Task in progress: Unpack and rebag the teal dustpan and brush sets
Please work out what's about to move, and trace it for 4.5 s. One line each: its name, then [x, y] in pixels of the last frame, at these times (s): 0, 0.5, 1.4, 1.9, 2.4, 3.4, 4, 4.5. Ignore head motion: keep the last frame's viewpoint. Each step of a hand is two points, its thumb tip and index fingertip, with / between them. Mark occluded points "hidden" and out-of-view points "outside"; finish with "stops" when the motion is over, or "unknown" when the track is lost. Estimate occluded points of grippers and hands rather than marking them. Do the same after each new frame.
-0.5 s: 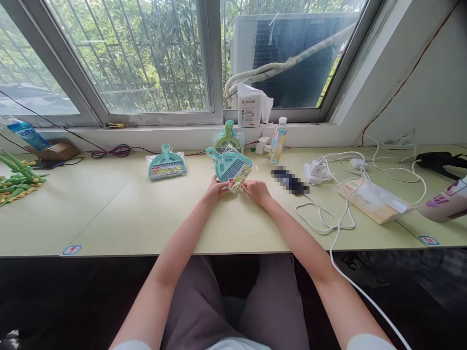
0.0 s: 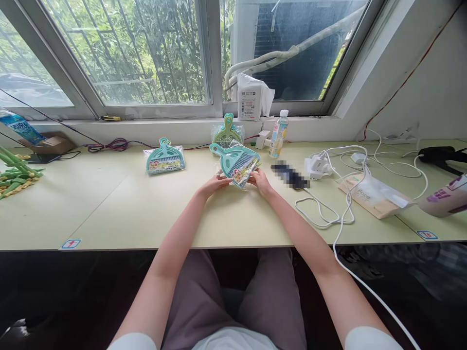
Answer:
teal dustpan: [238, 162] [235, 166] [230, 171] [247, 184] [224, 177] [225, 182] [257, 198] [256, 194]
teal hand brush: [236, 161] [234, 166] [229, 171] [241, 183] [271, 170] [262, 192] [255, 192] [255, 192]
clear plastic bag: [238, 164] [231, 166] [163, 175] stops
colorful label card: [245, 171] [244, 172] [250, 172] [310, 170] stops
right hand: [248, 172]/[250, 169] [247, 172]/[249, 165] [256, 172]/[253, 176] [243, 172]/[244, 173] [279, 158]/[272, 163] [254, 182]/[258, 182] [251, 177]/[253, 177] [244, 186]/[246, 184]

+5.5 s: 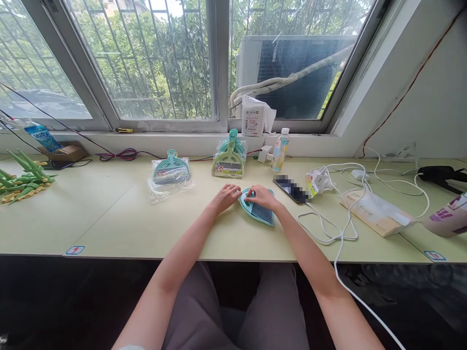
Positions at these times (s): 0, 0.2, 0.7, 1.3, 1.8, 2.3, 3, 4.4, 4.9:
teal dustpan: [258, 207] [258, 208] [256, 206] [243, 183] [230, 177] [237, 182] [237, 186] [240, 178] [245, 177]
teal hand brush: [258, 207] [257, 208] [255, 206] [243, 184] [229, 178] [236, 181] [236, 183] [238, 177] [243, 175]
colorful label card: [312, 184] [312, 184] [312, 184] [312, 184] [311, 180] [236, 196] [239, 196] [245, 183] [250, 182]
left hand: [238, 198]/[240, 197] [236, 198]/[238, 200] [236, 193]/[242, 190] [237, 188]/[236, 180] [223, 177]/[221, 175] [227, 178]/[231, 179] [235, 193]/[235, 181] [234, 181]/[226, 171] [195, 186]/[191, 174]
right hand: [245, 200]/[248, 199] [245, 200]/[248, 199] [246, 197]/[249, 196] [278, 173]/[276, 172] [309, 185]/[303, 185] [246, 192]/[241, 198] [251, 191]/[246, 193] [247, 185]/[249, 182] [252, 184]/[255, 181]

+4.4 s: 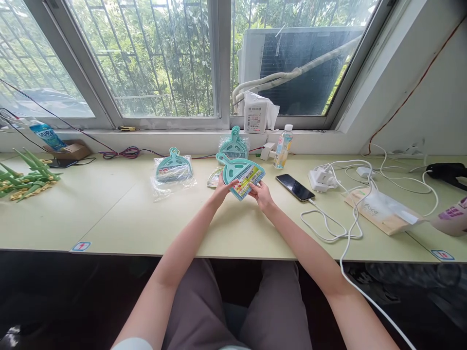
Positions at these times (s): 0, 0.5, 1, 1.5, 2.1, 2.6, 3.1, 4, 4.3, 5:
teal dustpan: [242, 176] [247, 175] [250, 175] [247, 177] [242, 182] [243, 181] [243, 175] [248, 169] [248, 169] [254, 172]
teal hand brush: [241, 174] [246, 173] [248, 173] [245, 176] [240, 181] [242, 180] [242, 174] [246, 168] [247, 168] [253, 171]
clear plastic bag: [173, 183] [173, 183] [210, 174] [208, 177] [204, 177] [213, 165] [227, 157] [243, 160] [242, 162] [252, 169]
left hand: [236, 179]/[229, 168] [197, 183]/[193, 172] [202, 180]/[211, 179] [220, 186]/[227, 184] [212, 182]/[214, 182] [213, 175]/[216, 173] [219, 169]/[202, 163] [244, 184]/[235, 172] [244, 183]/[234, 171] [248, 186]/[239, 171]
right hand: [250, 183]/[252, 180] [254, 182]/[257, 179] [256, 182]/[259, 179] [255, 182]/[257, 179] [251, 186]/[252, 181] [251, 185]/[253, 181] [250, 182]/[252, 179] [252, 181]/[255, 179] [255, 179]/[256, 178] [266, 174]/[263, 177]

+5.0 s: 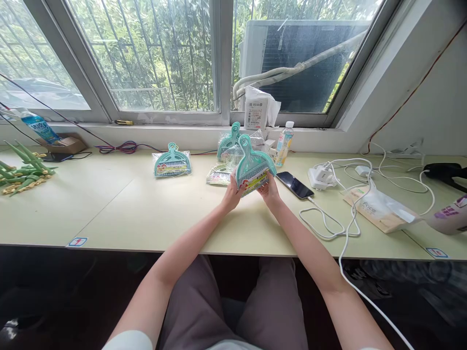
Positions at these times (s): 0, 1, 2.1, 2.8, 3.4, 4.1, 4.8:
teal dustpan: [253, 169] [251, 167] [244, 167] [243, 173] [249, 168] [223, 170] [167, 165]
teal hand brush: [252, 168] [250, 166] [243, 166] [242, 171] [249, 166] [224, 167] [167, 163]
clear plastic bag: [252, 165] [251, 167] [244, 170] [243, 175] [249, 169] [223, 170] [167, 165]
colorful label card: [255, 180] [254, 175] [247, 177] [245, 180] [249, 175] [221, 177] [161, 169]
left hand: [247, 183]/[239, 168] [244, 178]/[239, 169] [237, 180]/[240, 176] [234, 183]/[236, 183] [235, 176]/[238, 175] [167, 182]/[163, 173] [155, 173]/[147, 168]
right hand: [266, 171]/[263, 174] [256, 176]/[260, 172] [258, 172]/[254, 175] [259, 174]/[258, 175] [260, 175]/[265, 172] [238, 179]/[246, 177] [188, 171]/[191, 167]

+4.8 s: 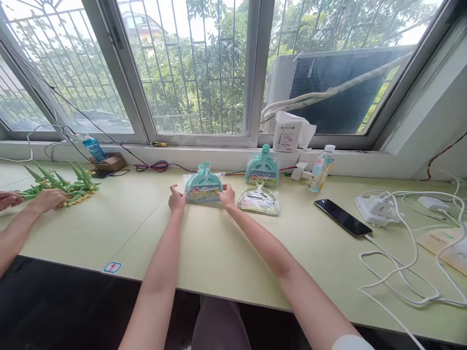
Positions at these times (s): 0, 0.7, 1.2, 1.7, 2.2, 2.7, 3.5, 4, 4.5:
light green dustpan: [258, 199] [258, 199] [258, 199] [270, 199] [281, 207] [289, 210] [276, 200] [285, 205] [302, 198]
green brush with gray bristles: [258, 196] [258, 196] [258, 196] [269, 197] [278, 204] [286, 207] [273, 198] [281, 204] [298, 197]
clear plastic bag: [258, 199] [258, 199] [258, 199] [272, 199] [284, 207] [299, 211] [289, 202] [293, 207] [223, 193]
colorful label card: [258, 204] [258, 204] [258, 204] [270, 205] [281, 214] [296, 220] [286, 206] [288, 210] [298, 200]
left hand: [186, 192]/[179, 186] [205, 197]/[206, 195] [201, 194]/[202, 192] [202, 190]/[206, 185] [224, 192]/[226, 192] [261, 206]/[259, 206] [256, 202]/[252, 196] [255, 206]/[252, 202] [201, 195]/[194, 188]
right hand: [218, 192]/[221, 187] [218, 184]/[216, 176] [283, 205]/[287, 200] [283, 206]/[278, 208] [289, 206]/[286, 205] [297, 195]/[289, 193] [280, 202]/[280, 200] [280, 203]/[284, 198] [296, 199]/[300, 196]

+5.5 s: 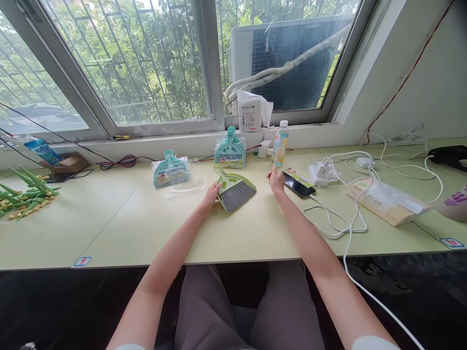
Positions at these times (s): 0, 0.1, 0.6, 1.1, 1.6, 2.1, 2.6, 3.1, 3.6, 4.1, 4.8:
light green dustpan: [236, 192] [238, 192] [237, 201] [231, 197] [228, 198] [229, 199] [253, 203] [251, 201] [251, 201] [251, 201] [244, 189]
green brush with gray bristles: [236, 193] [237, 193] [237, 201] [269, 178] [264, 198] [268, 198] [253, 203] [252, 202] [251, 202] [251, 202] [244, 191]
left hand: [223, 183]/[225, 185] [226, 184]/[228, 186] [228, 186]/[233, 191] [218, 184]/[220, 191] [210, 185]/[211, 189] [213, 188]/[211, 194] [238, 200]/[236, 207] [224, 193]/[230, 190] [224, 195]/[231, 193] [223, 196]/[229, 195] [241, 192]/[241, 183]
right hand: [270, 164]/[264, 177] [252, 172]/[249, 183] [239, 184]/[242, 192] [257, 172]/[260, 179] [260, 181]/[265, 186] [262, 189]/[267, 187] [244, 196]/[246, 194] [240, 196]/[243, 194] [238, 197]/[240, 195] [239, 197]/[240, 196] [241, 178]/[245, 179]

